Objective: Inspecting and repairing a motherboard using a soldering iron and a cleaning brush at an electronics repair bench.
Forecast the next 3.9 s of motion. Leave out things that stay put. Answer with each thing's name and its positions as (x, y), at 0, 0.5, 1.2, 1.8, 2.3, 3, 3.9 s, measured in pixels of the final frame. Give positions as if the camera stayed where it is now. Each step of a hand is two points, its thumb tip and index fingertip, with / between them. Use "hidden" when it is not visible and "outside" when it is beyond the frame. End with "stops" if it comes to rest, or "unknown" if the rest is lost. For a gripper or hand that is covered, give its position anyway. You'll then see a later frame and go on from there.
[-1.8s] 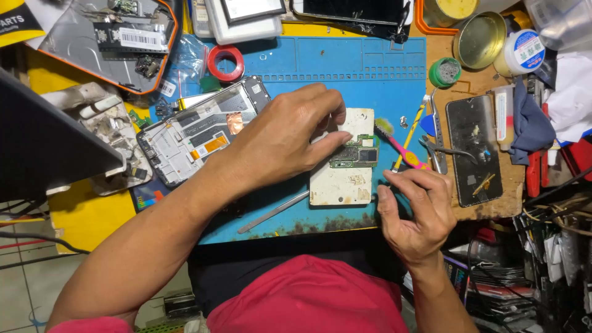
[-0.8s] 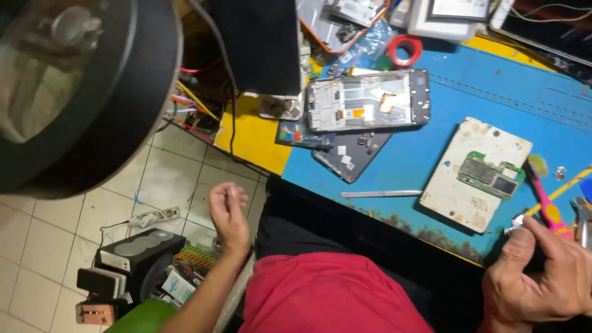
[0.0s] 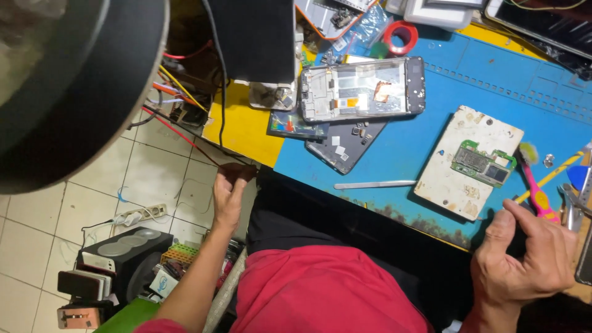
multimeter probe with red tip and red lead: (231, 173) (306, 238) (386, 250) (402, 294) outside (504, 244) (485, 226)
multimeter probe with black lead: (237, 170) (317, 232) (360, 250) (345, 245) (371, 247) (485, 130) (444, 133)
left hand: (242, 179)/(236, 182) (299, 237)/(310, 235) (386, 254)/(407, 254) (359, 245)/(358, 243) (387, 261)/(409, 242) (541, 119)/(574, 88) (480, 144)/(457, 139)
right hand: (511, 207)/(509, 202) (390, 274)/(412, 245) (399, 286)/(394, 251) (396, 295)/(404, 283) (487, 314)/(488, 299) (470, 223)/(478, 205) (454, 219)/(459, 205)

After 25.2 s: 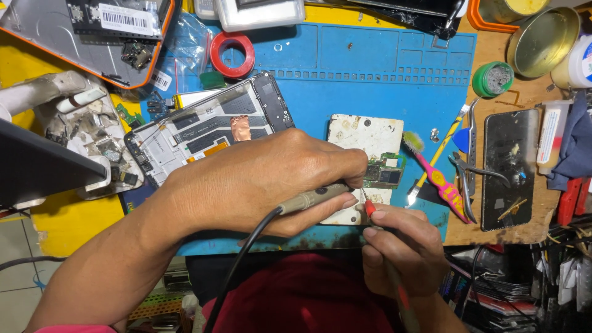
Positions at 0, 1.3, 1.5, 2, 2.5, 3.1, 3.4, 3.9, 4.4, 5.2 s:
multimeter probe with black lead: (316, 195) (317, 196) (316, 196) (315, 194) (324, 195) (333, 181) (324, 168) (324, 173) (325, 170) (330, 179)
left hand: (351, 199)/(342, 196) (349, 200)/(338, 195) (348, 201)/(334, 196) (356, 203)/(347, 203) (362, 209)/(361, 204) (365, 204)/(359, 195) (364, 193)/(358, 187) (362, 199)/(357, 196) (366, 191)/(360, 190) (370, 198)/(366, 195)
right hand: (370, 249)/(368, 235) (371, 249)/(367, 234) (370, 248)/(370, 233) (371, 246)/(368, 231) (372, 248)/(369, 234) (387, 245)/(389, 227) (375, 241)/(375, 226) (370, 246)/(368, 230) stops

